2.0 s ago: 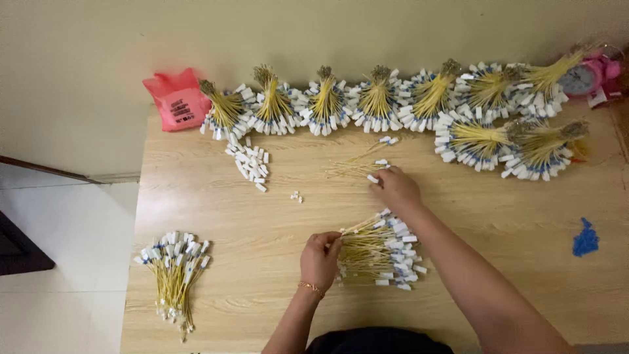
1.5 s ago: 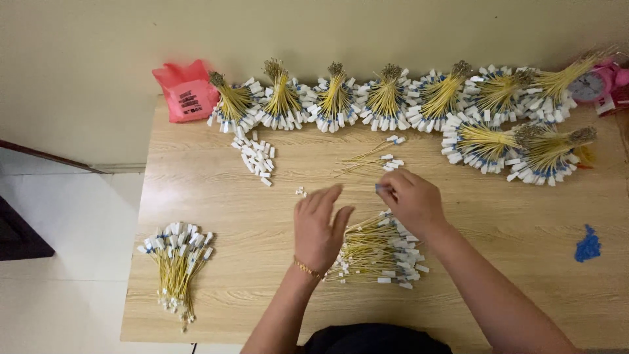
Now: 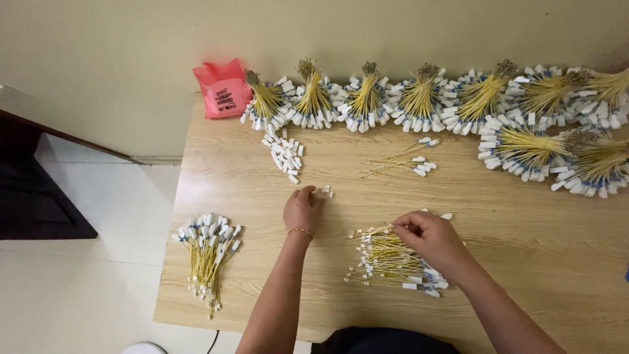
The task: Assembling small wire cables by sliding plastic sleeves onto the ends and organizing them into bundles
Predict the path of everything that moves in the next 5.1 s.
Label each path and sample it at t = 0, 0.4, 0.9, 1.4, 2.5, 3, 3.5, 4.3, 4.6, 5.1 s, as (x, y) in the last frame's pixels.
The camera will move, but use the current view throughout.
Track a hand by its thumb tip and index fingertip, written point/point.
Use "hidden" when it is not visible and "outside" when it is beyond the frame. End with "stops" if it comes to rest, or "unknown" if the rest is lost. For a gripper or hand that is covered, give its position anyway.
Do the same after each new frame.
yellow wire cable with white sleeve: (421, 220) (417, 219) (425, 234) (433, 251) (427, 244) (429, 245) (425, 242) (410, 231) (410, 228) (417, 236)
small white plastic connector: hidden (324, 191) (383, 221) (397, 233) (398, 236) (400, 236) (399, 236) (381, 224) (378, 220) (387, 226)
left hand: (321, 201)/(313, 190) (325, 193)/(321, 190) (380, 225)/(380, 215) (392, 233)/(399, 226) (391, 237)/(398, 230) (394, 237)/(399, 229) (392, 238)/(396, 232) (378, 226)/(382, 220) (374, 224)/(376, 217) (382, 230)/(385, 223)
right hand: (397, 233)/(396, 228) (399, 222)/(398, 219) (406, 234)/(408, 232) (417, 247)/(418, 249) (414, 248)/(422, 255) (415, 248)/(422, 255) (410, 245)/(416, 251) (405, 250)/(405, 255) (394, 257)/(394, 261) (402, 237)/(408, 242)

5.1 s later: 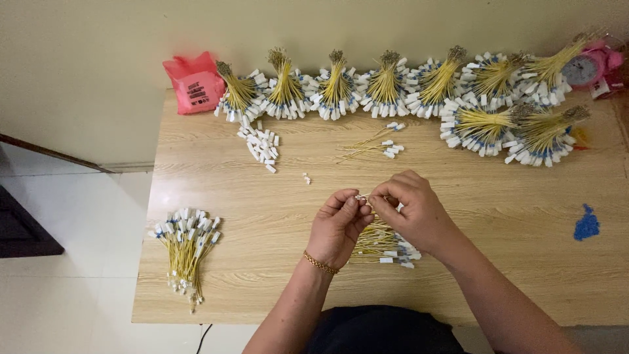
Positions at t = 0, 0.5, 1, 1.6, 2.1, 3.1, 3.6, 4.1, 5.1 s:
yellow wire cable with white sleeve: (384, 200) (386, 201) (388, 204) (372, 202) (372, 191) hidden hidden hidden hidden
yellow wire cable with white sleeve: hidden hidden (368, 151) (368, 151) (371, 147) (382, 202) (383, 196) (392, 186) (403, 211)
small white plastic connector: (358, 197) (362, 198) (365, 202) (348, 215) hidden hidden hidden hidden hidden
left hand: (353, 201)/(356, 194) (357, 201)/(361, 195) (362, 204)/(364, 198) (348, 220)/(349, 213) (344, 188)/(343, 178) (368, 219)/(368, 218) (350, 208)/(350, 209) (307, 175)/(300, 177) (356, 205)/(365, 200)
right hand: (369, 197)/(375, 202) (372, 197)/(379, 206) (371, 200)/(378, 209) (393, 159)/(393, 152) (388, 157)/(391, 151) (373, 215)/(368, 216) (375, 190)/(371, 195) (372, 193)/(372, 194) (381, 209)/(382, 211)

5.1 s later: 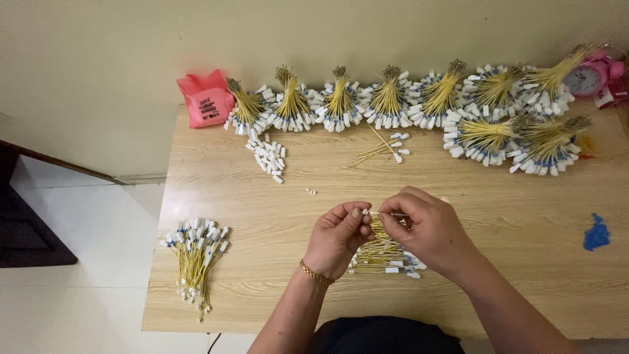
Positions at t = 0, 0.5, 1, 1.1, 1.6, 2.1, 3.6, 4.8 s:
yellow wire cable with white sleeve: (403, 214) (397, 218) (396, 216) (396, 216) (395, 214) (396, 214) (386, 205) (387, 209)
right hand: (382, 214)/(383, 215) (381, 218)/(382, 218) (378, 215)/(383, 220) (379, 214)/(384, 219) (380, 211)/(385, 218) (379, 213)/(385, 218) (375, 210)/(370, 216) (373, 204)/(382, 215)

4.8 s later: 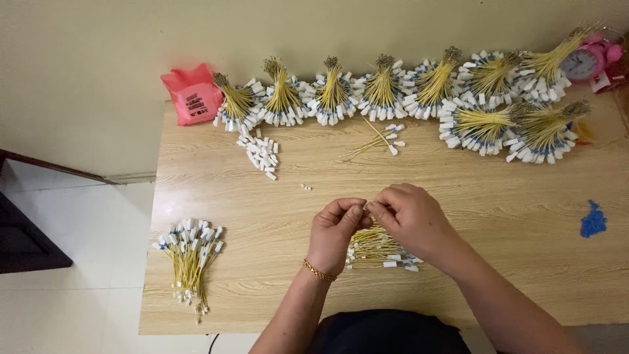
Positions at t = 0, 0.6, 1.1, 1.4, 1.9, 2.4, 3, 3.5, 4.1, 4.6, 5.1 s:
yellow wire cable with white sleeve: (385, 206) (374, 204) (373, 191) hidden hidden hidden hidden hidden hidden hidden hidden
yellow wire cable with white sleeve: (380, 137) (380, 137) (380, 147) (380, 187) (382, 220) (388, 222) (385, 202) (391, 197) (389, 194) (397, 215) (399, 218)
small white plastic connector: (365, 206) (353, 215) hidden hidden hidden hidden hidden hidden hidden hidden hidden
small white plastic connector: hidden hidden hidden hidden hidden hidden hidden hidden (341, 201) (366, 216) (353, 210)
left hand: (358, 208)/(362, 203) (356, 216)/(356, 214) (351, 183)/(345, 169) (384, 193)/(382, 187) (346, 221)/(350, 223) (357, 224)/(357, 227) (354, 211)/(354, 213) (303, 190)/(305, 185) (338, 200)/(341, 193) (362, 217)/(364, 215) (348, 214)/(351, 206)
right hand: (371, 203)/(380, 213) (397, 156)/(401, 159) (397, 158)/(398, 155) (398, 192)/(396, 191) (403, 214)/(398, 199) (364, 223)/(359, 222) (361, 207)/(361, 212) (366, 202)/(367, 207) (371, 197)/(372, 203) (375, 220)/(374, 219) (381, 215)/(379, 217)

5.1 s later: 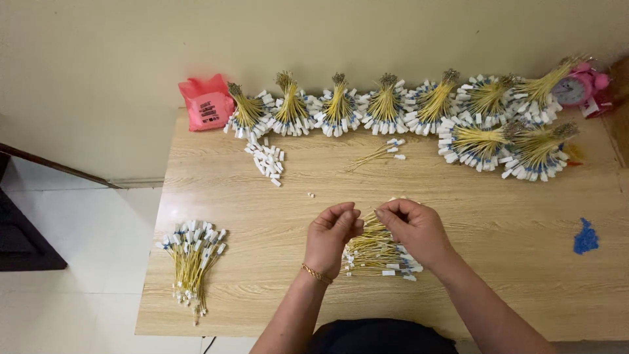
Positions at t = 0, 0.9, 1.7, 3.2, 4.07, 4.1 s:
yellow wire cable with white sleeve: (398, 212) (391, 213) (387, 214) stops
left hand: (349, 213)/(353, 206) (356, 214)/(358, 206) stops
right hand: (381, 213)/(379, 215) (373, 213)/(372, 216) stops

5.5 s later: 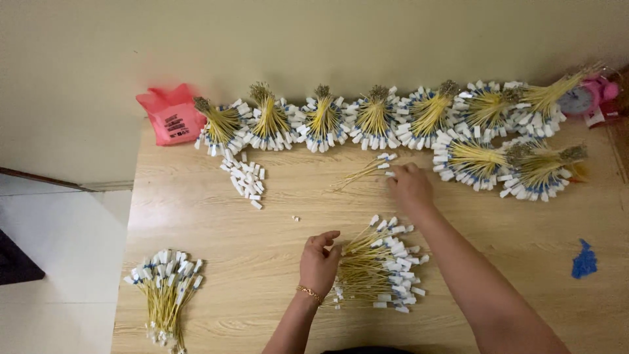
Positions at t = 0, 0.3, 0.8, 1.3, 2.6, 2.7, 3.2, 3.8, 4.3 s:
yellow wire cable with white sleeve: (368, 174) (373, 181) (371, 250) (375, 283) (386, 250) (388, 255) (385, 270) (390, 283) (381, 279)
small white plastic connector: (298, 218) (298, 218) (298, 218) (298, 218) (300, 225) (325, 239) (353, 258) (338, 255) (351, 261)
left hand: (339, 245)/(339, 233) (338, 237)/(336, 224) (371, 248)/(371, 248) (352, 278)/(352, 281) (303, 227)/(304, 220) (326, 239)/(325, 233) (349, 263)/(350, 255) (337, 260)/(337, 250) (346, 265)/(351, 255)
right hand: (390, 178)/(392, 169) (394, 186)/(395, 181) (396, 251)/(389, 237) (357, 284)/(353, 282) (359, 246)/(358, 247) (359, 247)/(358, 248) (359, 274)/(359, 271) (364, 275)/(367, 274) (364, 278)/(364, 279)

